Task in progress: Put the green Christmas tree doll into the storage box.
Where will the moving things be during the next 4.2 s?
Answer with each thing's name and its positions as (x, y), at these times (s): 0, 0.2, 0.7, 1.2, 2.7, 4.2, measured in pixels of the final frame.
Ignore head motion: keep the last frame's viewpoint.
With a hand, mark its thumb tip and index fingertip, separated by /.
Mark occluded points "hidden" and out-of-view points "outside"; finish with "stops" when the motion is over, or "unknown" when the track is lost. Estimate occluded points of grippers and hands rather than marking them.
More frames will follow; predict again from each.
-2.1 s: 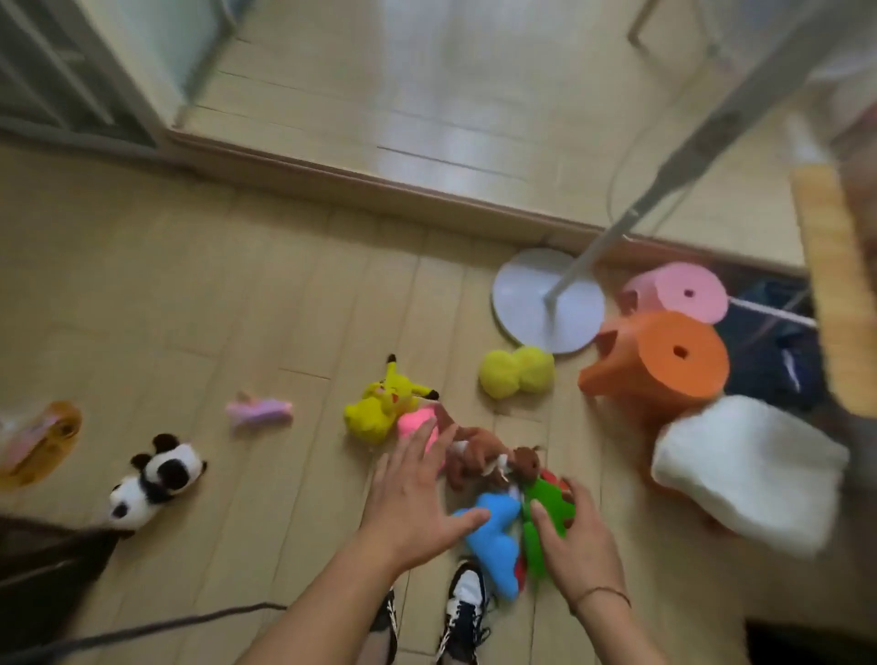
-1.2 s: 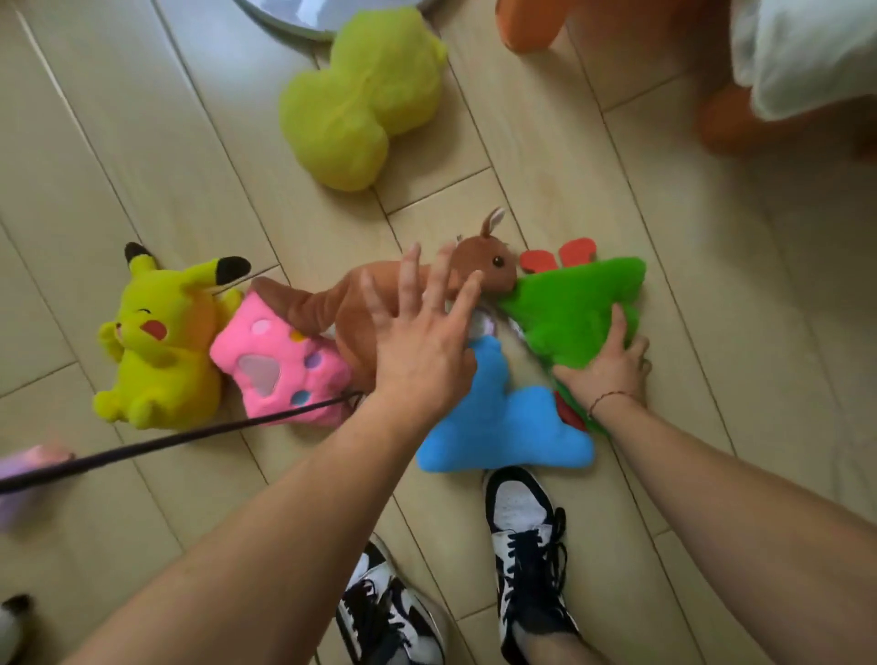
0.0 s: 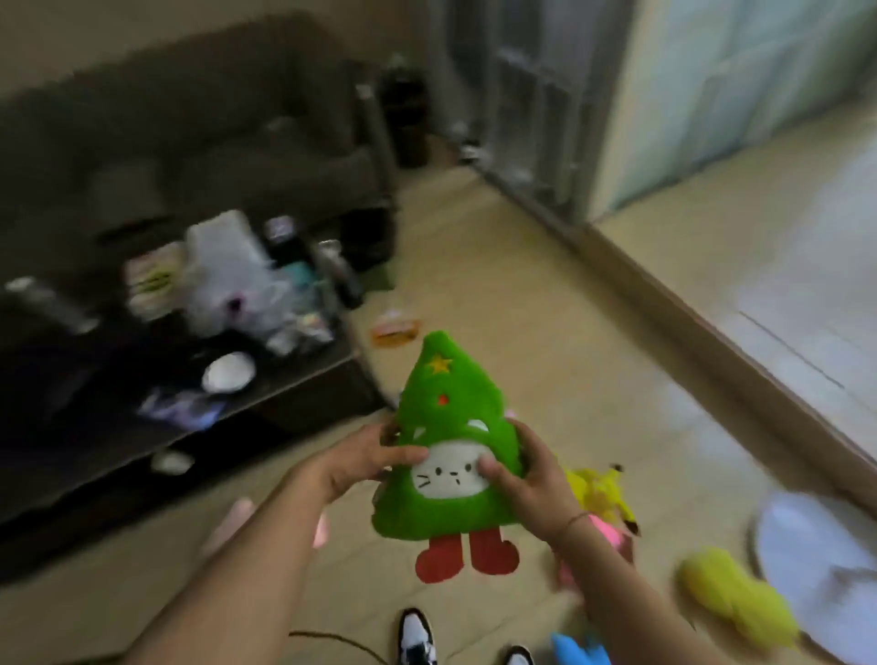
green Christmas tree doll: (448, 452) (166, 552) outside hidden outside outside
left hand: (435, 456)/(434, 426) (125, 593)/(163, 544) outside unknown
right hand: (476, 460)/(492, 424) (195, 536)/(226, 486) outside outside outside outside

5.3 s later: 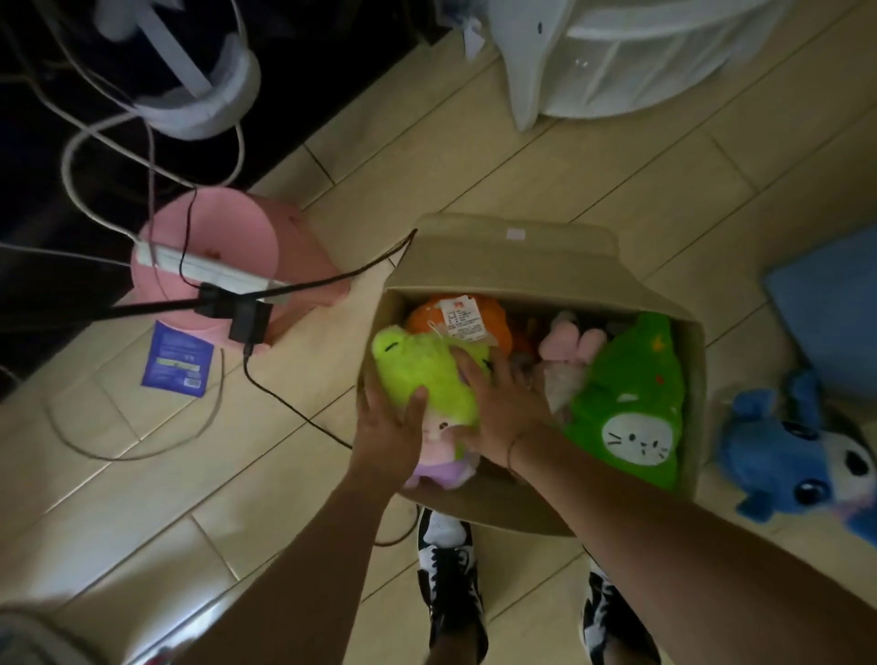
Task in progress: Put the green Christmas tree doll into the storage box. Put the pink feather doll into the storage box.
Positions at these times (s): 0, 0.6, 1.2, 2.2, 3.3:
left hand: (445, 413)/(387, 359) (463, 430)/(449, 351) outside/(863, 546) unknown
right hand: (443, 424)/(455, 340) (561, 480)/(583, 398) (872, 639)/outside unknown

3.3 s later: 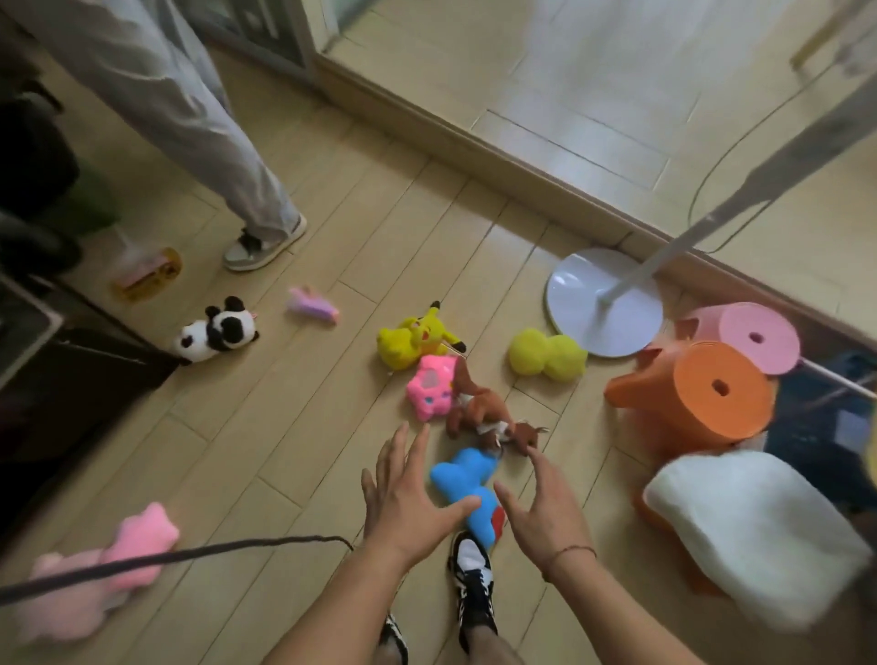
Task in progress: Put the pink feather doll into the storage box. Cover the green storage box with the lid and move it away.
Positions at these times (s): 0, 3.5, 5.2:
pink and purple feather doll: (312, 306) outside outside
left hand: (477, 493)/(422, 418) outside outside
right hand: (495, 480)/(524, 444) outside outside

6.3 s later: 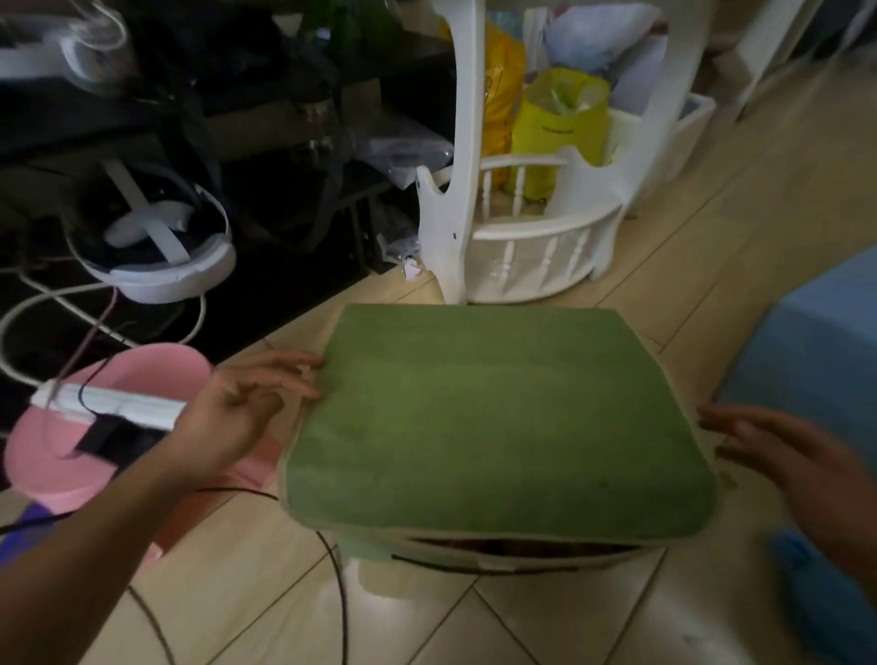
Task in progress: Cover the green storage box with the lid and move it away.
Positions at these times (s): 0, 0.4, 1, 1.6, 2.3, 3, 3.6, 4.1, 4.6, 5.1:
green fabric storage box with lid: (496, 428) (510, 446) (505, 438) (504, 425) (510, 405) (514, 261) hidden hidden hidden hidden
left hand: (287, 399)/(327, 389) (416, 574)/(428, 459) (466, 556)/(520, 489) (391, 498)/(301, 386) (368, 392)/(351, 412) (161, 309)/(185, 336) unknown
right hand: (733, 423)/(707, 415) (699, 561)/(692, 555) (677, 527)/(658, 525) (626, 523)/(645, 437) (638, 402)/(611, 410) (824, 195)/(758, 266) unknown

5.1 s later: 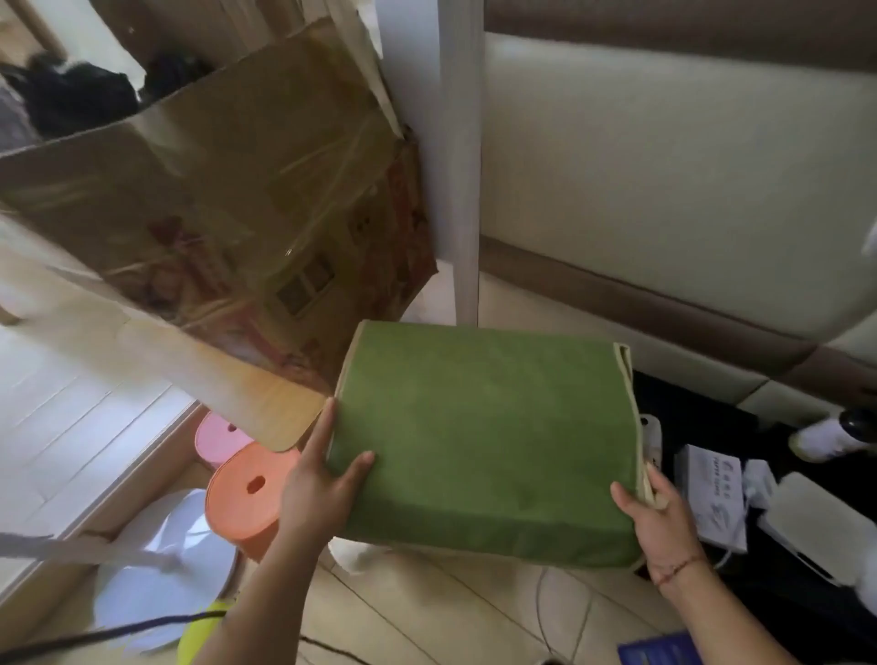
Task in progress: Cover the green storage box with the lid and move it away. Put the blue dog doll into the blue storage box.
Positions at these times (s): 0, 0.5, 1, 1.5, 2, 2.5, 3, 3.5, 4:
green fabric storage box with lid: (486, 441) (481, 358) (497, 364) (488, 398) (492, 388) (520, 384) (520, 384) hidden hidden
left hand: (374, 451)/(332, 396) (403, 339)/(378, 294) (442, 359)/(430, 311) (448, 404)/(446, 375) (467, 411)/(468, 378) (567, 369)/(555, 302) unknown
right hand: (601, 476)/(618, 452) (569, 404)/(584, 390) (553, 404)/(575, 408) (506, 437)/(515, 409) (498, 423)/(515, 400) (551, 388)/(592, 365) unknown

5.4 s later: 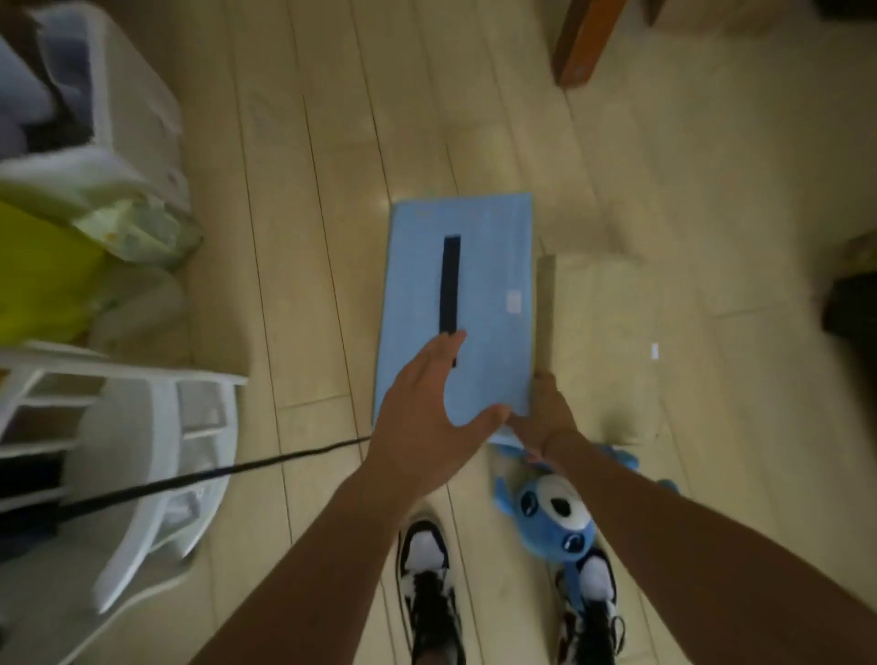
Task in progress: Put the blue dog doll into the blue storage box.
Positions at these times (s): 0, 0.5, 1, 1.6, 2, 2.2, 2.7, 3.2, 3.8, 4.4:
blue fabric storage box: (459, 313) (495, 298) (481, 346) (436, 379) (456, 385) (468, 388) stops
blue dog doll: (562, 505) (562, 505) (562, 505) (567, 494) (524, 429) (487, 373) (459, 386) (423, 410) (423, 413) (476, 379)
left hand: (515, 409)/(463, 326) (402, 288)/(343, 272) (433, 393)/(407, 370) (361, 453)/(338, 399) unknown
right hand: (497, 407)/(535, 373) (569, 395)/(537, 349) (639, 396)/(634, 369) (570, 498)/(547, 462) unknown

